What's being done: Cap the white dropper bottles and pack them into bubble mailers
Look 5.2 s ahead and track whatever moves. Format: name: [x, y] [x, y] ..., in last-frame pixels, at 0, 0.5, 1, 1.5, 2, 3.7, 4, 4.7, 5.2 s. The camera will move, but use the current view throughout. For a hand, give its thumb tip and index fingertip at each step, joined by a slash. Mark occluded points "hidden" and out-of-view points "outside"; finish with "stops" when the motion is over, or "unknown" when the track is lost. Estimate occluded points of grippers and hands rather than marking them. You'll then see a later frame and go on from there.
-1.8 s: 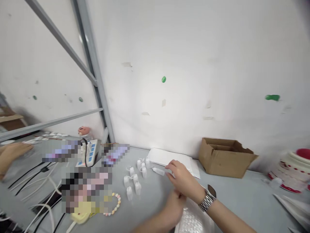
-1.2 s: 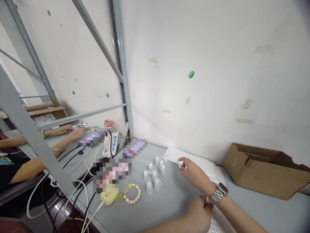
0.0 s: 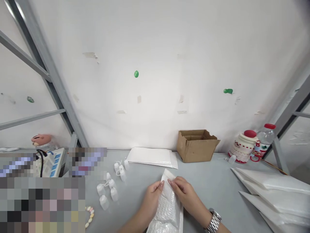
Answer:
white bubble mailer: [167, 207] [163, 207] [165, 206] [168, 206] [167, 207] [265, 191] [267, 182] [269, 171] [261, 173]
white dropper bottle: [123, 175] [123, 175] [138, 172] [172, 174] hidden hidden hidden hidden hidden
left hand: [166, 181]/[171, 186] [158, 175]/[160, 172] unknown
right hand: [171, 179]/[173, 191] [122, 169]/[124, 166] [140, 162]/[139, 164] [175, 166]/[176, 167] [164, 178]/[168, 189] [297, 196]/[287, 179] unknown

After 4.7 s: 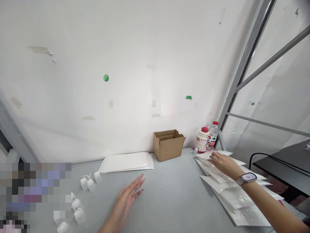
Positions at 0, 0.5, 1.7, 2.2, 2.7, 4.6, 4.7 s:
white bubble mailer: [213, 155] [207, 156] stops
white bubble mailer: [125, 162] [125, 162] [142, 195] hidden hidden hidden [142, 205]
white dropper bottle: [80, 216] [80, 216] [80, 216] [79, 219] [102, 194] hidden hidden
left hand: [136, 181]/[143, 177] [131, 179]/[134, 175] [128, 174]/[134, 171] unknown
right hand: [209, 159]/[211, 161] [149, 170]/[147, 164] [158, 185]/[168, 194] [68, 218]/[76, 204] [108, 182]/[103, 183] [102, 172]/[102, 166] [94, 174]/[96, 167]

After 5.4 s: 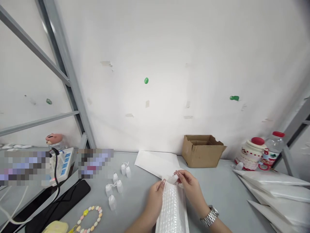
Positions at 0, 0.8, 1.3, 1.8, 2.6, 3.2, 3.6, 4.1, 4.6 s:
white bubble mailer: [172, 208] [173, 214] hidden hidden [175, 211] [170, 205] [171, 202] [174, 204] hidden
white dropper bottle: [128, 172] [128, 172] [128, 173] [155, 165] [188, 194] hidden hidden hidden hidden
left hand: [167, 179]/[172, 187] [164, 182]/[165, 185] unknown
right hand: [177, 172]/[176, 176] [149, 172]/[154, 173] [127, 167]/[128, 168] [163, 160]/[163, 163] [191, 186]/[194, 192] [185, 174]/[180, 171] [176, 185]/[174, 192] [188, 181]/[182, 178] unknown

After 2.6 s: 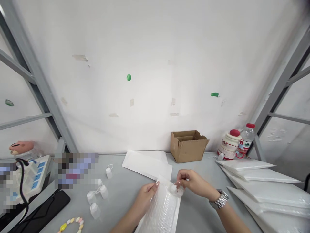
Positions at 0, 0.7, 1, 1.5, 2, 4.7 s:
white bubble mailer: [161, 208] [156, 203] [157, 201] [160, 202] hidden [238, 174]
white bubble mailer: [146, 166] [146, 166] [146, 166] [146, 166] [146, 166] [152, 204]
white dropper bottle: [104, 192] [104, 192] [104, 192] [104, 192] [104, 192] [126, 174]
left hand: [160, 181]/[161, 195] [152, 175]/[157, 180] [157, 179]/[157, 178] unknown
right hand: [177, 182]/[179, 187] [171, 170]/[167, 168] [162, 183]/[161, 190] [173, 177]/[168, 175] unknown

